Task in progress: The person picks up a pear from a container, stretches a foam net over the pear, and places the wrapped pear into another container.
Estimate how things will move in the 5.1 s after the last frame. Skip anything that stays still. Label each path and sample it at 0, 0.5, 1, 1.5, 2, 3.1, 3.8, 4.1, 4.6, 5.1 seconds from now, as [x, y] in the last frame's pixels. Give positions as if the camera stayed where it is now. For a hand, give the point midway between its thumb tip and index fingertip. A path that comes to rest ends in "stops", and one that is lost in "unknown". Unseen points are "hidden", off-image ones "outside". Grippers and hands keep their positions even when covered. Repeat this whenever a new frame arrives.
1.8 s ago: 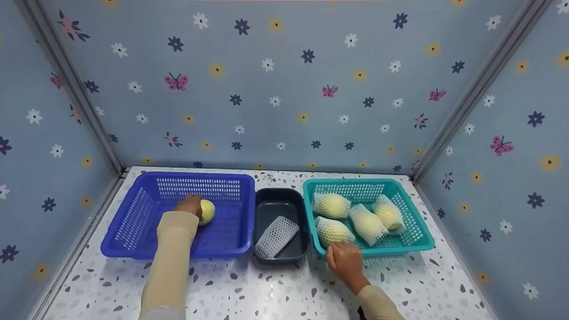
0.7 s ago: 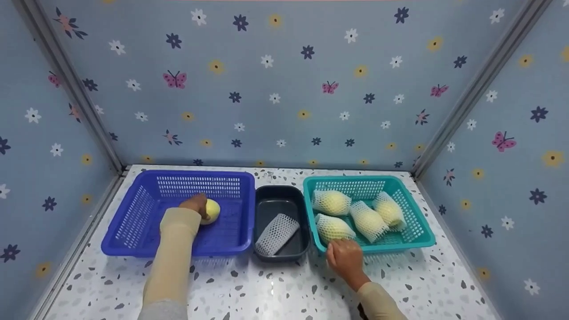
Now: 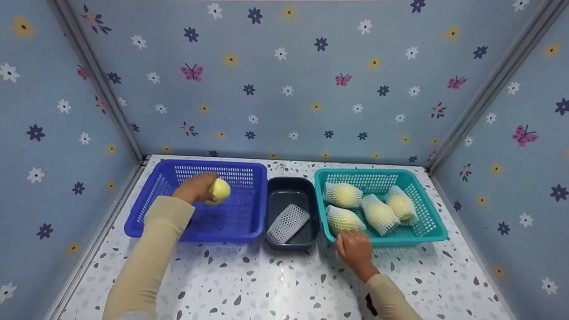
yellow pear: [219, 191] [240, 203] [267, 226] [281, 245] [286, 251] [293, 253] [292, 267] [291, 271] [289, 274] [290, 276]
left hand: [211, 187] [232, 200] [261, 221] [277, 238] [284, 246] [289, 250] [288, 266] [286, 271] [285, 274] [284, 275]
right hand: [335, 235] [335, 235] [334, 235] [292, 235] [277, 243] [289, 246] [289, 261] [286, 265] [283, 268] [287, 265]

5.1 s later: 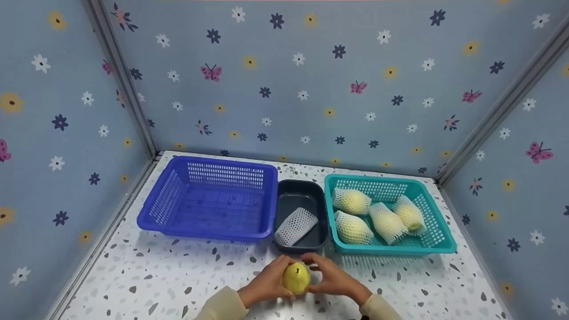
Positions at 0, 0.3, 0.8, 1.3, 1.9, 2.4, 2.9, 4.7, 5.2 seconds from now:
white foam net: [296, 227] [296, 227] [296, 227] [292, 228] [293, 226] [296, 218] [300, 221] [308, 241] [302, 241]
left hand: [290, 277] [290, 277] [290, 277] [288, 276] [288, 276] [289, 275] [290, 274] [290, 228] [283, 231]
right hand: [295, 267] [301, 238] [296, 211] [296, 215] [298, 207] [299, 197] [305, 198] [298, 230] [307, 227]

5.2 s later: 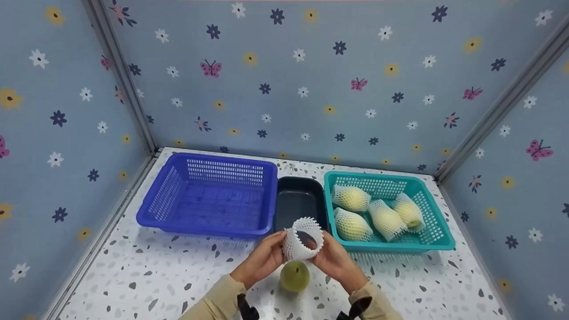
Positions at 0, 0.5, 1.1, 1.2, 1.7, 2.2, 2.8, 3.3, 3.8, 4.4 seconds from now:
white foam net: [302, 239] [300, 253] [297, 270] [297, 273] [297, 277] [295, 277] [295, 277] [298, 271] stops
left hand: [283, 228] [281, 240] [279, 253] [278, 254] [276, 261] [274, 261] [274, 263] [277, 257] [279, 252] [284, 252]
right hand: [306, 224] [305, 238] [303, 252] [302, 254] [302, 260] [301, 259] [304, 260] [304, 257] stops

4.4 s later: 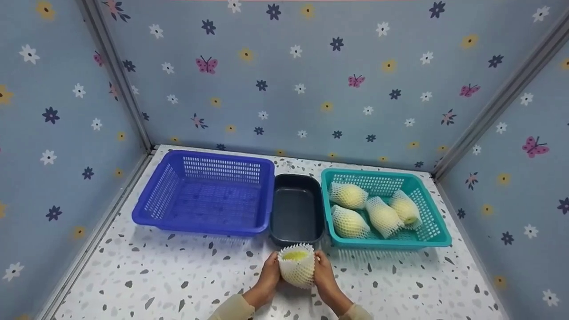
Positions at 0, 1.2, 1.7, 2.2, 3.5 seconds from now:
yellow pear: [297, 267] [296, 255] [299, 251] [330, 218] [366, 201]
white foam net: [297, 266] [296, 255] [299, 250] [330, 217] [364, 199]
left hand: [281, 250] [281, 243] [284, 243] [276, 226] [245, 215]
right hand: [303, 251] [295, 249] [294, 247] [325, 217] [362, 199]

